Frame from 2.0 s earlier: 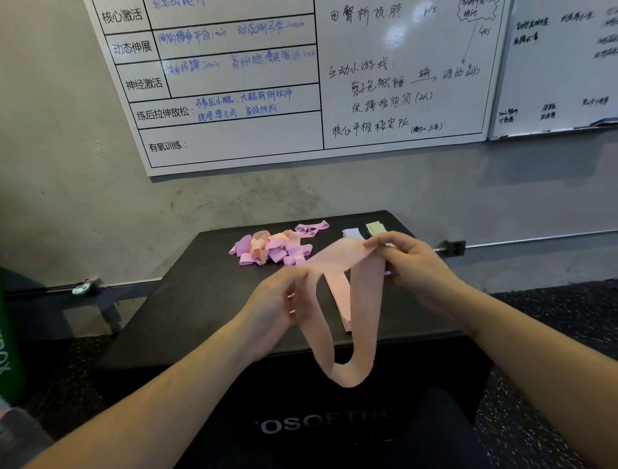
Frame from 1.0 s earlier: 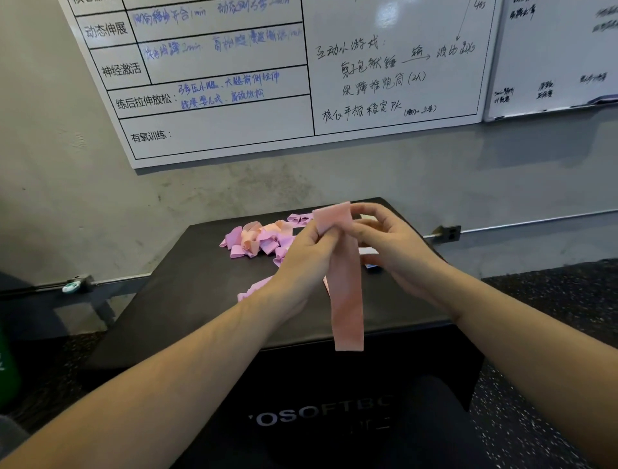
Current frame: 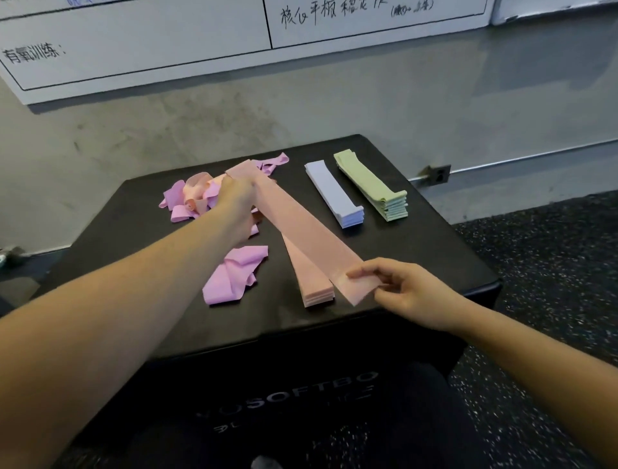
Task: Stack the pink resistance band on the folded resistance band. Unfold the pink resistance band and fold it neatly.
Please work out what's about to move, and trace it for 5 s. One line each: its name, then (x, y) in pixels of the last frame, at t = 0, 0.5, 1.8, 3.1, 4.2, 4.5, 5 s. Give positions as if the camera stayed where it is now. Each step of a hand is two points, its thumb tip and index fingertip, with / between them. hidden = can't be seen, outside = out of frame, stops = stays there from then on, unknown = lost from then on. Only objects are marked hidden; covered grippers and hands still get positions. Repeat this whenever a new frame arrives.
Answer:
pink resistance band: (304, 232) (299, 232) (299, 252) (304, 248) stops
pink resistance band: (197, 191) (197, 191) (197, 191) (197, 191) (188, 249) (209, 235) (187, 251)
purple resistance band: hidden hidden hidden hidden (173, 218) (186, 223) (196, 245)
left hand: (252, 189)/(252, 186) (274, 188)/(277, 182) (278, 206)/(277, 196) (191, 253)/(188, 252) (186, 248)/(163, 233) (184, 224)/(191, 225) (162, 249)/(161, 243)
right hand: (374, 294)/(349, 282) (327, 273)/(322, 270) (319, 287)/(314, 283) (220, 225)/(210, 217) (189, 218)/(181, 220) (201, 224)/(192, 219) (198, 229)/(188, 218)

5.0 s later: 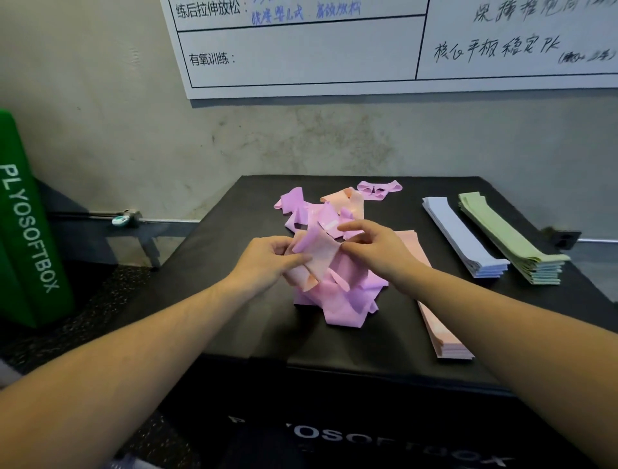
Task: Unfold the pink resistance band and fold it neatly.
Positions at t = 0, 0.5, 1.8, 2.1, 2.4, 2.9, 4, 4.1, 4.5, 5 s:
pink resistance band: (313, 259) (301, 257) (346, 265) (414, 309) (421, 311) (449, 331) (555, 334) (571, 312) (522, 282) (487, 280)
purple resistance band: (340, 259) (353, 263) (361, 284) stops
left hand: (310, 255)/(310, 249) (276, 244)/(287, 241) (357, 233)/(347, 231) (435, 250)/(445, 264) (483, 220)/(475, 251) (493, 251)/(501, 273) (545, 192)/(572, 172) (526, 186)/(543, 170) (458, 184)/(452, 169) (359, 215)/(356, 202)
right hand: (344, 244)/(337, 230) (355, 247)/(339, 245) (407, 219)/(405, 183) (440, 226)/(426, 200) (505, 234)/(511, 181) (590, 242)/(587, 224) outside (588, 315)/(601, 277) (539, 344)/(523, 329) outside/(596, 361)

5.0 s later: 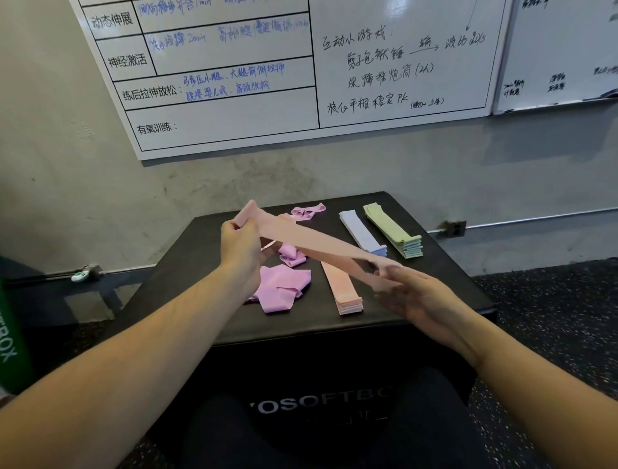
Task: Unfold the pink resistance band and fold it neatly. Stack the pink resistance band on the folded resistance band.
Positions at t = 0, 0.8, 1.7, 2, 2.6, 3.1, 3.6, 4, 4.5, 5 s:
pink resistance band: (319, 247) (320, 254) (334, 261) (328, 259) (334, 270) (334, 279) (343, 280) stops
left hand: (253, 225)/(251, 219) (253, 230)/(252, 229) (286, 236)/(290, 232) (297, 229)/(298, 227) (323, 229)/(322, 229) (320, 239)/(319, 235) (294, 236)/(298, 234) (270, 252)/(271, 247) (271, 256)/(273, 254) (270, 255)/(271, 253)
right hand: (385, 274)/(374, 277) (405, 290)/(382, 266) (398, 289)/(395, 272) (383, 281)/(381, 280) (348, 292)/(343, 289) (345, 306)/(343, 302) (353, 273)/(347, 265) (327, 246)/(319, 242) (286, 231)/(285, 226) (280, 230)/(281, 231)

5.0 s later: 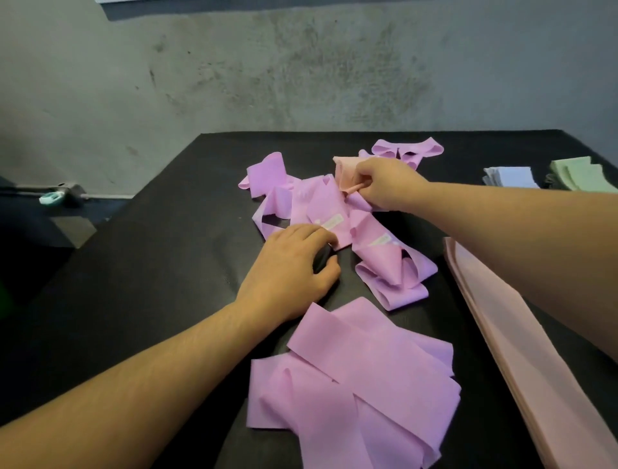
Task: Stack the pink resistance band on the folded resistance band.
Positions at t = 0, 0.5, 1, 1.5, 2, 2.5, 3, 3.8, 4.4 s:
pink resistance band: (350, 174) (400, 156) (431, 200) hidden hidden hidden hidden hidden outside
left hand: (333, 256)/(334, 246) (343, 243)/(333, 203) (479, 26)/(470, 42) unknown
right hand: (356, 188)/(357, 191) (412, 148)/(424, 131) (599, 96)/(513, 86) unknown

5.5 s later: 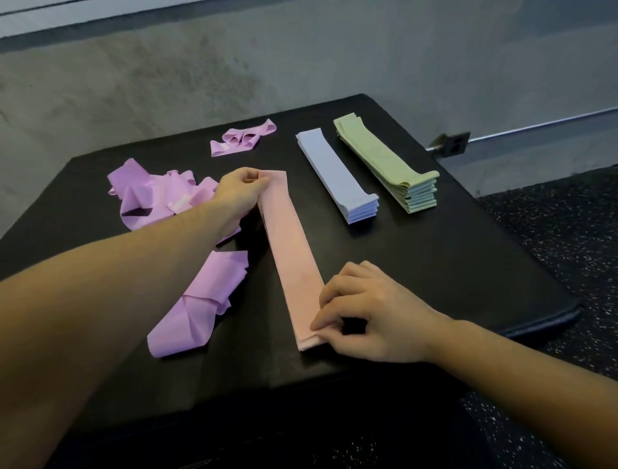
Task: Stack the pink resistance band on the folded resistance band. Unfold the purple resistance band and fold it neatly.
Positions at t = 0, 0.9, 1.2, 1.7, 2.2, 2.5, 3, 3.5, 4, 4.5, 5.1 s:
pink resistance band: (292, 253) (283, 247) (240, 250) (176, 332) (204, 334) (211, 333) (199, 312) (245, 216) (269, 178) (291, 174) (294, 172)
stack of folded pink bands: (293, 259) (284, 253) (239, 258) (171, 331) (199, 328) (208, 329) (196, 314) (244, 219) (269, 180) (291, 175) (294, 176)
left hand: (266, 176)/(267, 176) (234, 181)/(248, 166) (169, 199)/(188, 170) (105, 340)/(89, 286) (120, 339)/(129, 291) (119, 339)/(128, 299) (101, 250)/(116, 212) (161, 139)/(191, 116) (232, 121)/(234, 109) (281, 123)/(281, 121) (266, 143)/(271, 139)
right hand: (319, 330)/(311, 324) (307, 292)/(318, 259) (302, 298)/(316, 284) (302, 290)/(301, 278) (313, 302)/(289, 266) (316, 292)/(301, 273) (321, 311)/(302, 325) (340, 307)/(309, 278) (314, 239)/(308, 224) (312, 218)/(300, 213) (293, 221)/(295, 208)

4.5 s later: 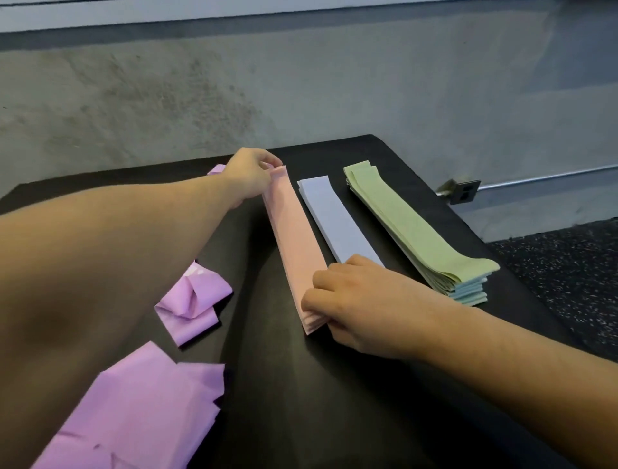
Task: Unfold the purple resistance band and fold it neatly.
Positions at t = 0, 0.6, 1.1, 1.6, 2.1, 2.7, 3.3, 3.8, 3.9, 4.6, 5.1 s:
pink resistance band: (295, 247) (300, 251) (260, 279) (260, 279) (260, 279) (260, 279) hidden hidden hidden hidden hidden
stack of folded pink bands: (295, 249) (300, 256) (266, 276) (266, 276) (266, 276) (266, 276) (266, 276) (266, 276) (266, 276) hidden hidden
purple resistance band: (216, 169) (216, 169) (216, 169) (216, 169) (203, 189) (178, 249) outside hidden hidden hidden hidden
purple resistance band: (193, 302) (193, 302) (173, 315) (90, 293) (61, 296) hidden hidden hidden hidden hidden hidden
left hand: (282, 168)/(282, 166) (261, 196)/(268, 189) (188, 295)/(182, 289) (116, 271)/(160, 259) (143, 281)/(157, 263) (149, 261)/(134, 209) (33, 441)/(144, 449) unknown
right hand: (322, 316)/(304, 305) (298, 334)/(298, 299) (242, 274)/(237, 264) (212, 205)/(202, 188) (218, 193)/(212, 195) (198, 220)/(166, 209) (250, 466)/(142, 380) unknown

